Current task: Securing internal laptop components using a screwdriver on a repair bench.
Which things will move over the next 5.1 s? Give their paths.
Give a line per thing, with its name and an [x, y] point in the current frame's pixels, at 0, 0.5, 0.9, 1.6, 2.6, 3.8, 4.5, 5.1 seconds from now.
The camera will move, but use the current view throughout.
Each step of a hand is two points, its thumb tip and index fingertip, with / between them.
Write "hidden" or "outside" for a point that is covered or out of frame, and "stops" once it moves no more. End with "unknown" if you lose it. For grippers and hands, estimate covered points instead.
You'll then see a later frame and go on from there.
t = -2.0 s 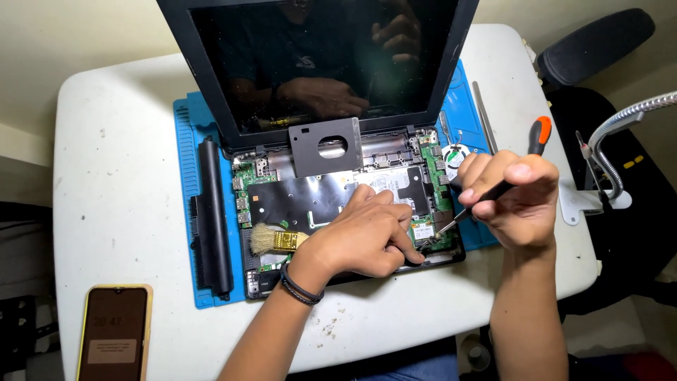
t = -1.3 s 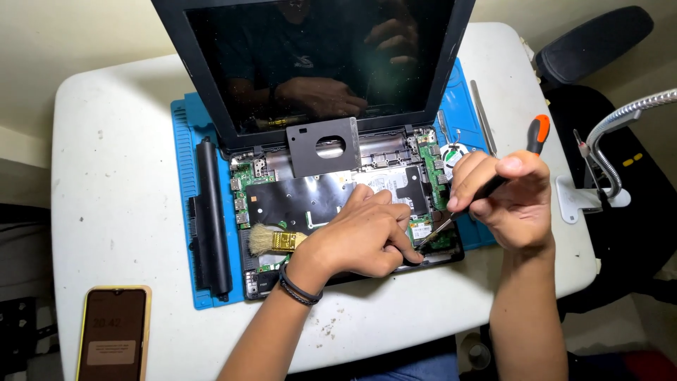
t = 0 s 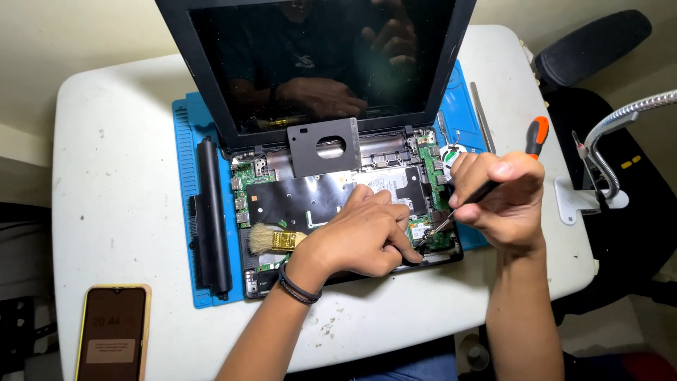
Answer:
black precision screwdriver with blue cap: [475, 197] [467, 197] [485, 166] [430, 117] [455, 138] [518, 149] [511, 154] [508, 152]
left hand: [390, 253]/[423, 258] [391, 253]/[422, 259] [393, 238]/[401, 248] [367, 170]/[360, 157] [376, 168]/[374, 164] [357, 149]/[362, 144] [361, 152]/[368, 148] [363, 153]/[369, 150]
right hand: [461, 215]/[500, 174] [456, 212]/[482, 169] [489, 169]/[524, 131] [446, 111]/[474, 75] [465, 133]/[497, 113] [549, 144]/[595, 137] [543, 145]/[585, 140] [544, 138]/[589, 131]

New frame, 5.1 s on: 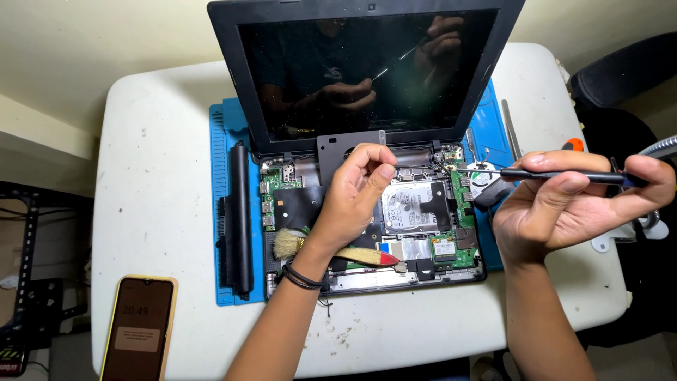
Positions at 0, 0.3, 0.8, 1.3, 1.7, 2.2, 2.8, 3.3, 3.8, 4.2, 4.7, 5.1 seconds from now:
black precision screwdriver with blue cap: [540, 176] [529, 179] [490, 183] [473, 175] [435, 140] [467, 151] [465, 152] [465, 164] [462, 168] [458, 170] [455, 166] [459, 162]
left hand: [389, 167]/[395, 164] [378, 170]/[381, 150] [373, 171]/[379, 155] [376, 173]/[384, 160] [372, 169]/[382, 158] [371, 168]/[381, 158] stops
right hand: [579, 164]/[628, 160] [555, 169]/[597, 167] [499, 178]/[536, 171] [474, 173]/[502, 166] [443, 137]/[451, 98] [460, 145]/[507, 123] [478, 150]/[507, 121] [458, 151]/[503, 150] [458, 164]/[493, 154] [450, 169]/[485, 158] [449, 164]/[478, 149] [449, 157]/[483, 141]

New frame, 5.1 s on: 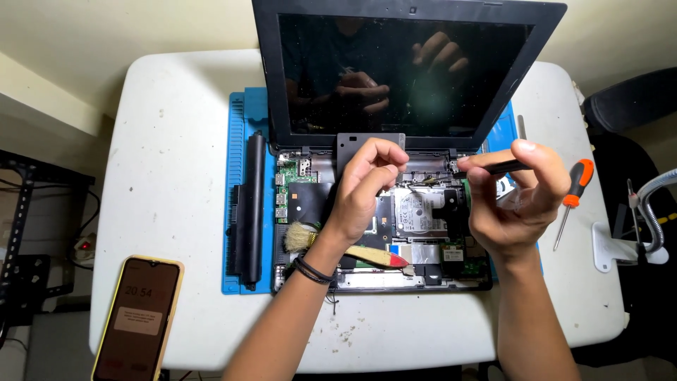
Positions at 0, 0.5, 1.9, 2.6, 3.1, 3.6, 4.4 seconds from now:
black precision screwdriver with blue cap: [489, 169] [519, 168] [513, 166] [514, 163] [508, 166] [506, 166] [531, 175]
left hand: [391, 171]/[404, 164] [409, 185]/[416, 169] [423, 188]/[423, 177] [422, 189]/[423, 176] [422, 186]/[422, 183] [418, 180]/[418, 184] [402, 165]/[401, 165]
right hand: [477, 164]/[518, 150] [530, 162]/[582, 139] [527, 170]/[588, 134] [539, 162]/[600, 125] [524, 169]/[580, 132] [518, 168]/[574, 132] [555, 174]/[628, 147]

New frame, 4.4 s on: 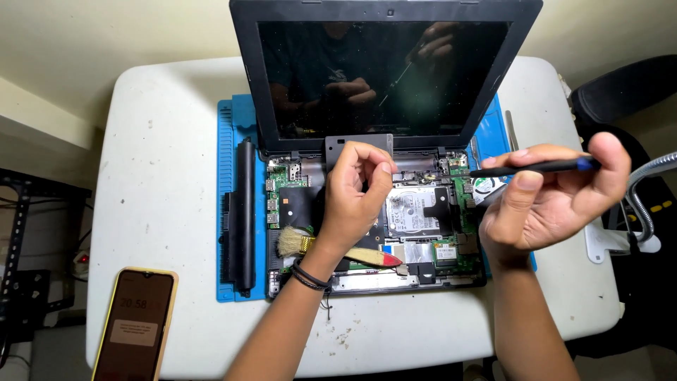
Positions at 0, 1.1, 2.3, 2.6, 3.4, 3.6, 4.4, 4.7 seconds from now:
black precision screwdriver with blue cap: [512, 170] [551, 182] [514, 166] [507, 164] [499, 162] stops
left hand: [387, 166]/[386, 166] [408, 178]/[404, 172] [402, 183]/[405, 169] [403, 182]/[404, 170] [396, 181]/[404, 171] stops
right hand: [535, 169]/[603, 139] [581, 181]/[661, 166] [530, 163]/[577, 133] [512, 152]/[563, 129] [493, 150]/[541, 133] [503, 154]/[545, 131] [503, 154]/[545, 126] [479, 150]/[540, 142]

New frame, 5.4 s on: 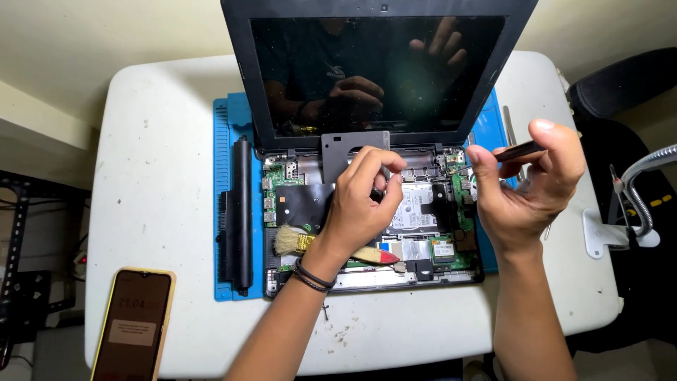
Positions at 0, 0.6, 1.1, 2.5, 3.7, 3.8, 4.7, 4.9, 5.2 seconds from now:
right hand: [474, 146]/[534, 134] [489, 145]/[532, 126] [481, 144]/[538, 139] [475, 146]/[520, 136] [493, 146]/[532, 123] [489, 148]/[531, 116] [474, 145]/[519, 122] [484, 144]/[527, 113] [484, 147]/[522, 123]

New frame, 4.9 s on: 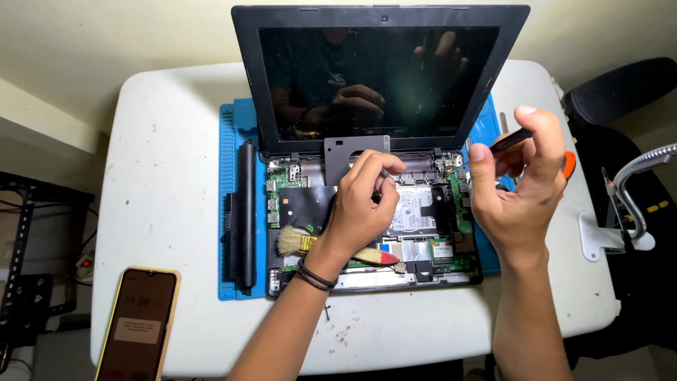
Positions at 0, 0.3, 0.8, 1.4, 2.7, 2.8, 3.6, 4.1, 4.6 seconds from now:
black precision screwdriver with blue cap: [492, 149] [489, 153] [489, 153] [493, 150] [485, 152] [486, 153] [482, 161] [545, 175] [545, 179]
left hand: [384, 181]/[402, 172] [385, 181]/[403, 172] [384, 180]/[402, 171] [385, 181]/[402, 171] [411, 188]/[412, 179] [413, 188]/[412, 179] [401, 178]/[401, 185] [391, 173]/[393, 179] [395, 173]/[397, 178]
right hand: [480, 147]/[520, 117] [481, 150]/[516, 126] [475, 150]/[518, 119] [489, 147]/[539, 105] [488, 153]/[551, 105] [492, 151]/[552, 105] [477, 164]/[535, 128] [561, 167]/[651, 152] [564, 171]/[654, 157]

